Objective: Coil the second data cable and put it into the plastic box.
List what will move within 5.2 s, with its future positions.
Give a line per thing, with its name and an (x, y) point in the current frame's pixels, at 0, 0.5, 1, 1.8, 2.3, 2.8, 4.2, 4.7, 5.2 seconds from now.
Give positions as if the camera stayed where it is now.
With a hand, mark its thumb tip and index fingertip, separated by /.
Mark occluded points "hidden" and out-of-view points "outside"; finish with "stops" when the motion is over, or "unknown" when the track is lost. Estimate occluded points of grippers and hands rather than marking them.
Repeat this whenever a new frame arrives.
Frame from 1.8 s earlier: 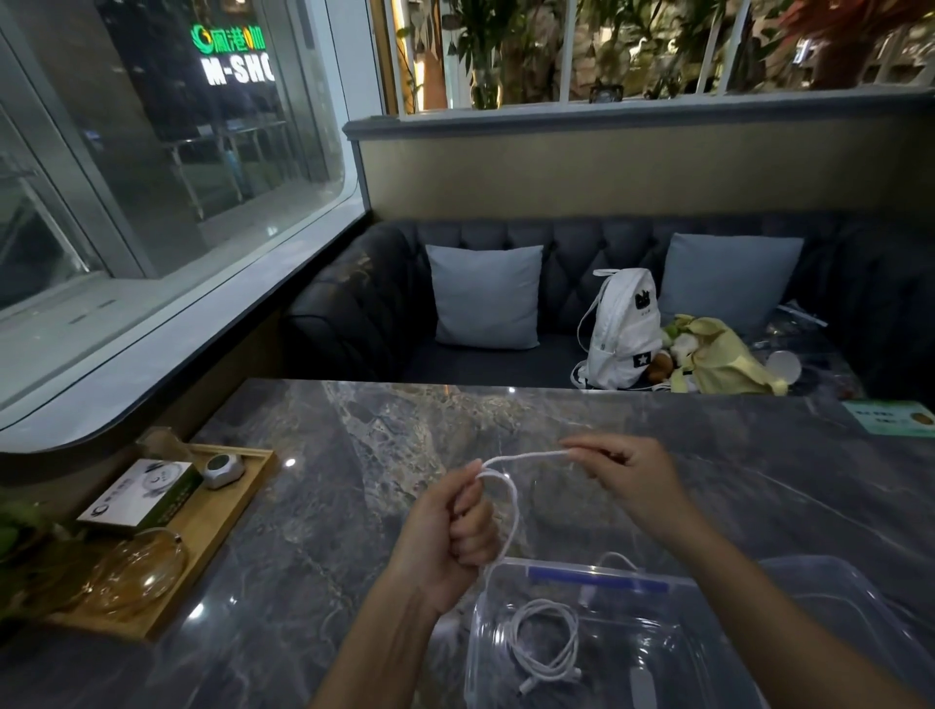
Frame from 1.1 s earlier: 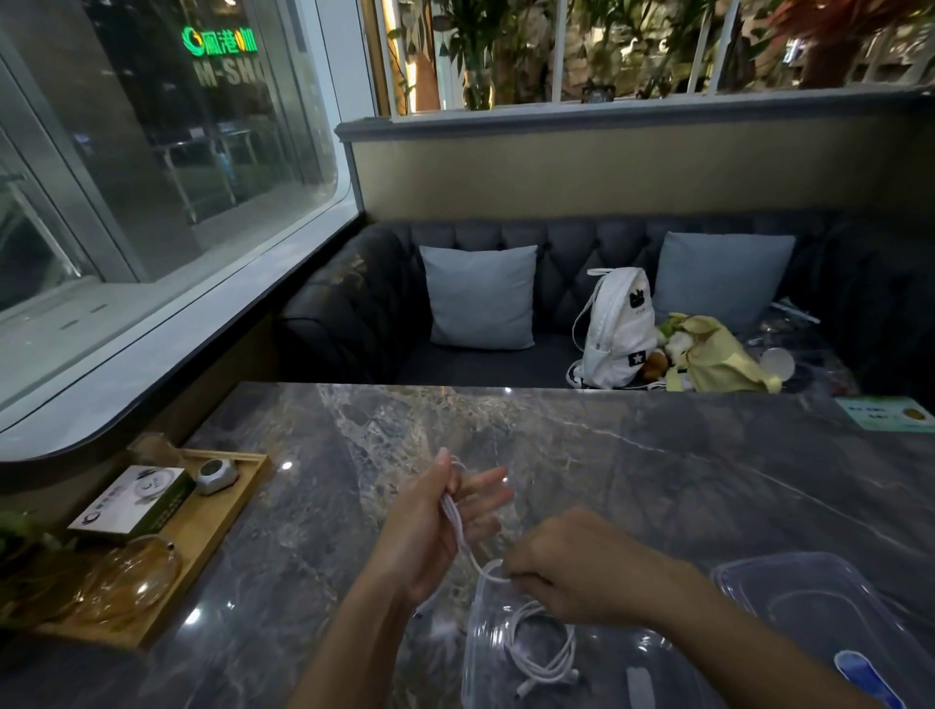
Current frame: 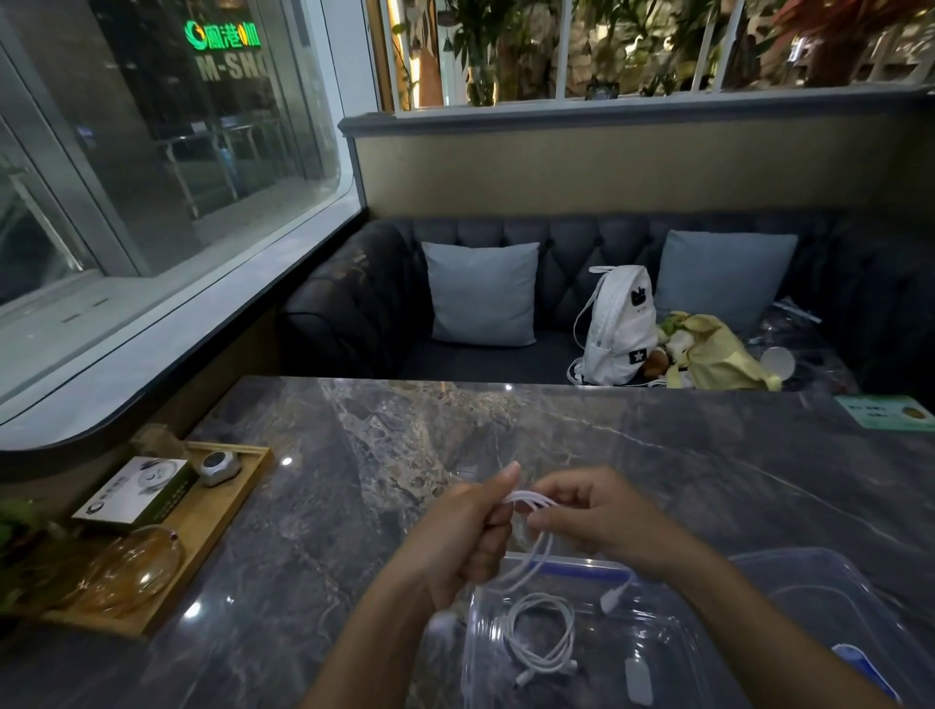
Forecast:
white USB data cable: (526, 538) (515, 536) (525, 537) (502, 509) (522, 526) (562, 519) (551, 511) (566, 513) (572, 508)
left hand: (521, 460)/(492, 515) (485, 484)/(468, 526) (515, 463)/(486, 503) (476, 474)/(474, 508) (495, 495)/(505, 517) (533, 477)/(530, 507) (526, 453)/(511, 487) (542, 458)/(535, 498) (543, 465)/(531, 498)
right hand: (523, 518)/(510, 509) (499, 480)/(510, 527) (512, 473)/(517, 513) (542, 487)/(540, 504) (509, 521)/(517, 531) (550, 524)/(522, 490) (577, 505)/(593, 522) (566, 492)/(590, 523) (583, 491)/(604, 517)

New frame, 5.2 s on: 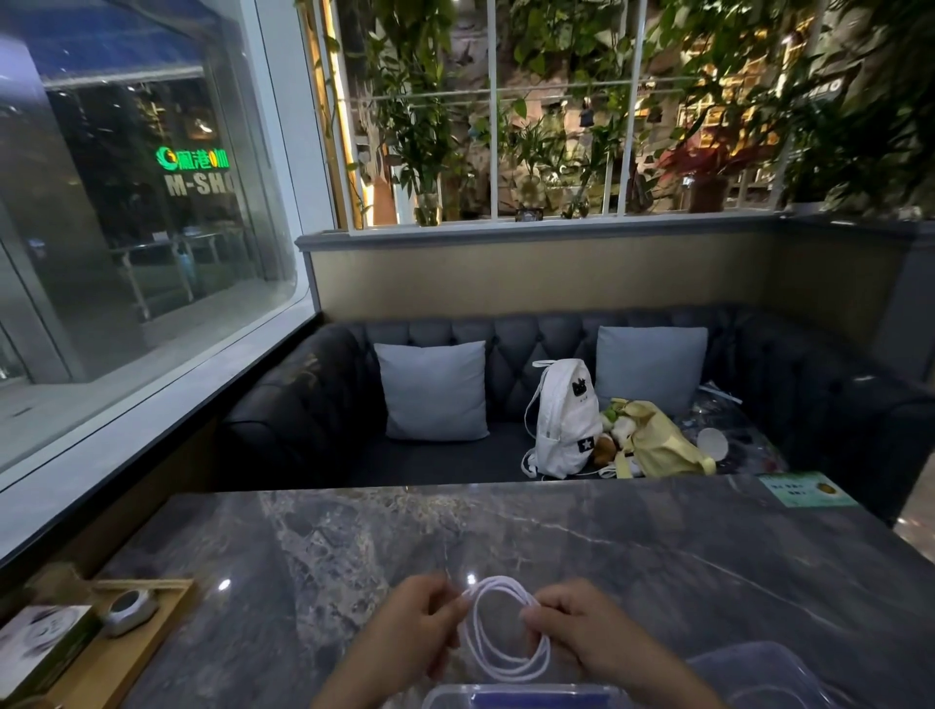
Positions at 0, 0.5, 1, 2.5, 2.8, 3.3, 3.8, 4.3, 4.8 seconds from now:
white USB data cable: (504, 629) (508, 604) (505, 622) (514, 641) (514, 641) (500, 646) (497, 607) (498, 658) (491, 656)
left hand: (475, 582)/(461, 621) (492, 605)/(495, 612) (489, 613)/(484, 628) (480, 649)/(482, 649) (473, 648)/(487, 640) (476, 618)/(499, 624) (474, 592)/(489, 621) (482, 610)/(503, 623) (478, 605)/(495, 631)
right hand: (515, 607)/(535, 636) (522, 582)/(543, 622) (513, 605)/(531, 645) (537, 637)/(539, 651) (552, 625)/(538, 628) (535, 646)/(503, 589) (506, 585)/(510, 621) (497, 639)/(526, 667) (487, 607)/(491, 617)

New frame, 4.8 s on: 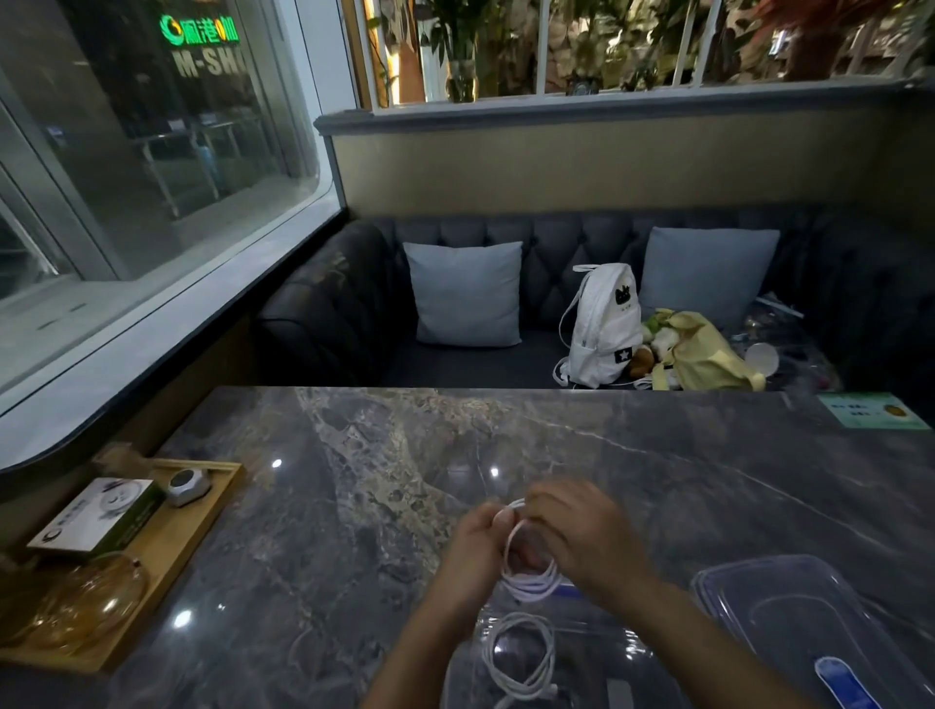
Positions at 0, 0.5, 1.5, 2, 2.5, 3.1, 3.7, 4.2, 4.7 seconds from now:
white USB data cable: (529, 556) (532, 547) (529, 557) (538, 575) (535, 556) (516, 539) (549, 619) (547, 624) (552, 612)
left hand: (516, 508)/(534, 534) (512, 502)/(535, 501) (522, 533)/(534, 537) (532, 558)/(534, 543) (513, 523)/(528, 529) (503, 523)/(516, 536) (529, 592)/(539, 589) (525, 575)/(523, 557) (542, 567)/(526, 573)
right hand: (526, 511)/(530, 520) (523, 491)/(524, 494) (521, 500)/(523, 509) (530, 521)/(536, 536) (531, 499)/(532, 517) (527, 507)/(523, 537) (558, 573)/(563, 599) (519, 582)/(535, 582) (543, 580)/(541, 577)

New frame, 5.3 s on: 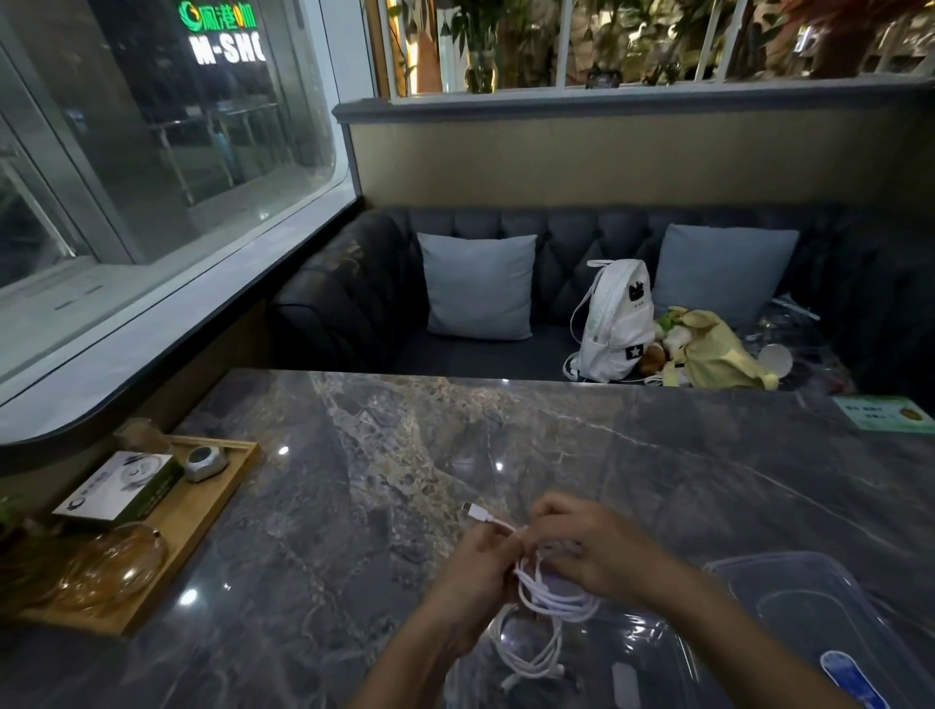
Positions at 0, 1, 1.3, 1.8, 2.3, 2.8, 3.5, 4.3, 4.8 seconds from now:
white USB data cable: (554, 579) (549, 541) (554, 543) (551, 569) (539, 578) (541, 552) (578, 552) (612, 627) (613, 660)
left hand: (537, 531)/(545, 545) (529, 479)/(535, 496) (525, 479)/(535, 507) (527, 520)/(546, 535) (529, 523)/(548, 523) (526, 514)/(538, 512) (547, 515)/(572, 551) (606, 631)/(595, 621) (595, 644)/(583, 632)
right hand: (539, 552)/(517, 548) (547, 498)/(545, 503) (544, 485)/(547, 492) (521, 529)/(546, 522) (523, 526)/(506, 471) (551, 513)/(556, 521) (599, 552)/(600, 554) (639, 625)/(647, 626) (644, 649)/(643, 638)

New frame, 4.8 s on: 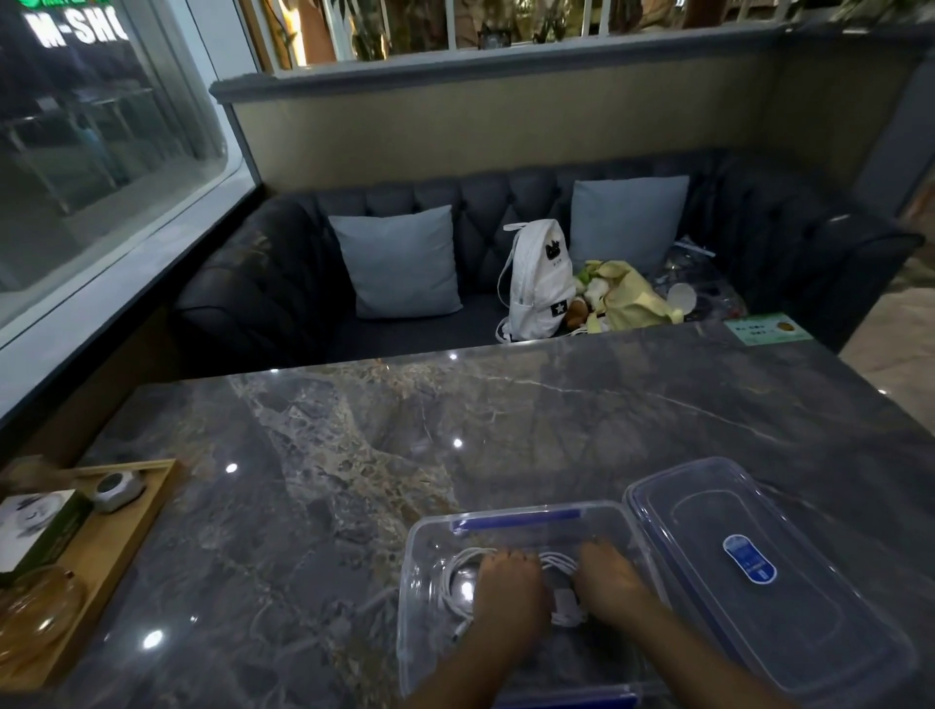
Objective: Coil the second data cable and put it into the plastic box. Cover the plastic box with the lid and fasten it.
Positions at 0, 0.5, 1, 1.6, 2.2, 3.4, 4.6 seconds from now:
white USB data cable: (555, 588) (555, 544) stops
clear plastic lid with blue label: (758, 572) (758, 572) (758, 572) (727, 548) (684, 420) (532, 581) (533, 530)
clear plastic box with blue latches: (535, 605) (535, 605) (535, 605) (535, 605) (535, 605) (535, 605) (537, 554)
left hand: (537, 577)/(527, 570) (606, 479)/(597, 479) (670, 482)/(647, 438) (638, 487)/(627, 489) (577, 388)/(578, 402) (420, 595)/(409, 612) (424, 538)/(418, 555)
right hand: (581, 571)/(581, 562) (606, 493)/(620, 502) (824, 571)/(868, 553) (794, 600)/(842, 592) (769, 436)/(787, 415) (604, 527)/(599, 500) (604, 474)/(603, 463)

